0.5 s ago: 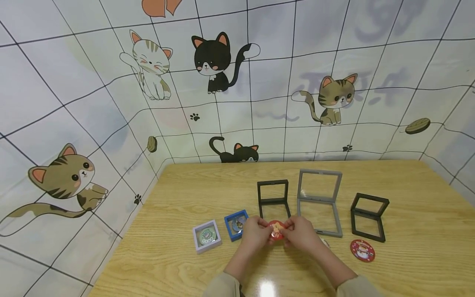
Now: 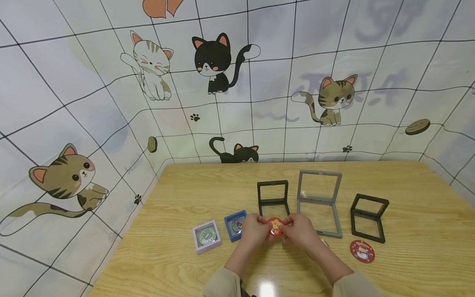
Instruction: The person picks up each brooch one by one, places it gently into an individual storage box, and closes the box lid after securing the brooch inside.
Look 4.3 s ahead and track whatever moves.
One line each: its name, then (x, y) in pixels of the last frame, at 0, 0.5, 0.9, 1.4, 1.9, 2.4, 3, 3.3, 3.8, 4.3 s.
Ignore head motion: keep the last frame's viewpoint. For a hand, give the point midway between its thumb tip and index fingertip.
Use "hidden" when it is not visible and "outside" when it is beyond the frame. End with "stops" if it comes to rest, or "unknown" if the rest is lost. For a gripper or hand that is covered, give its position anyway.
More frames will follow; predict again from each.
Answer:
red brooch with yellow star: (275, 226) (275, 223) (275, 219) (275, 215) stops
left hand: (274, 226) (273, 222) (274, 218) (273, 213) stops
right hand: (283, 228) (284, 225) (284, 220) (283, 216) stops

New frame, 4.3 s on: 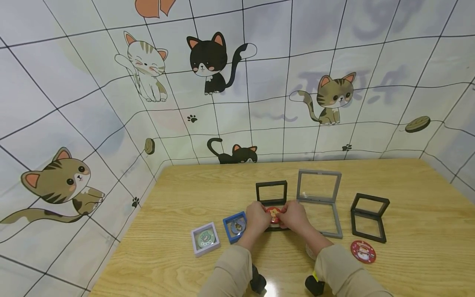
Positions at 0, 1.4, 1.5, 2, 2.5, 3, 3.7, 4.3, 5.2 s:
left hand: (271, 215) (258, 187) (260, 188) (264, 188) (265, 188) (265, 193) (267, 205) (268, 209) (272, 220)
right hand: (282, 216) (288, 226) stops

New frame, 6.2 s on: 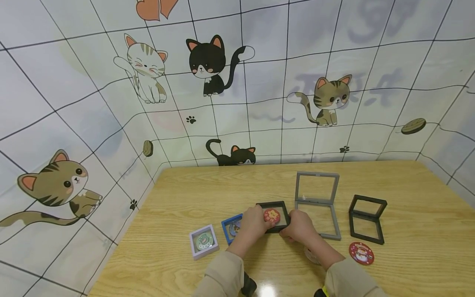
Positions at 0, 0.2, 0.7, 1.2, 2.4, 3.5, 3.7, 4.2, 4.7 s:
cream round brooch: (315, 252) (315, 252) (315, 252) (315, 252) (316, 251) (315, 251) (313, 248) (315, 234) (316, 224)
left hand: (271, 221) (270, 220) (270, 220) (271, 222) (308, 249) (310, 247) (307, 244) (310, 231) (312, 222)
right hand: (287, 231) (287, 230) (287, 230) (290, 230) (332, 259) (326, 254) (325, 252) (327, 237) (328, 229)

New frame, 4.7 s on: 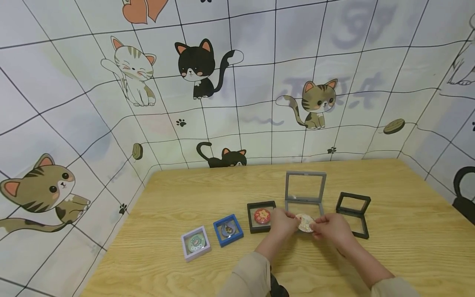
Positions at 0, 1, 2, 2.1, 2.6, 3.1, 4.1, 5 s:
cream round brooch: (304, 223) (304, 216) stops
left hand: (301, 221) (301, 216) (300, 215) (300, 215) (300, 216) (300, 217) (298, 215) (290, 181)

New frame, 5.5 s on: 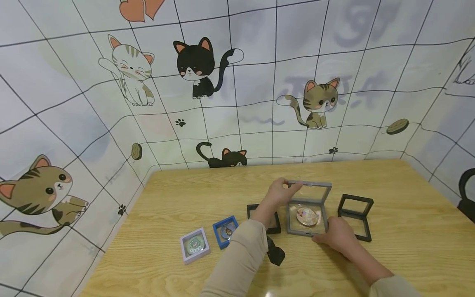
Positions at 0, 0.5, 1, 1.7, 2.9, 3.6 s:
left hand: (299, 183) (298, 201) (297, 205) (298, 218) (305, 225) (303, 222)

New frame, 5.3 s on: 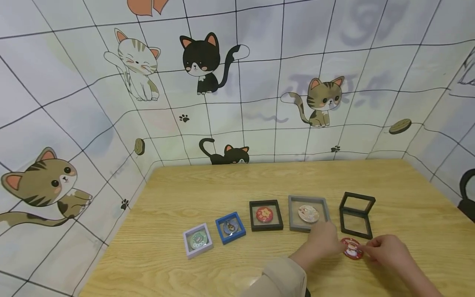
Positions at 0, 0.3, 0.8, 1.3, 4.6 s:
red brooch with white cat: (352, 248) (352, 247) (352, 246) (353, 240) (359, 226)
right hand: (365, 251) (362, 252) (363, 251) (364, 246) (368, 232)

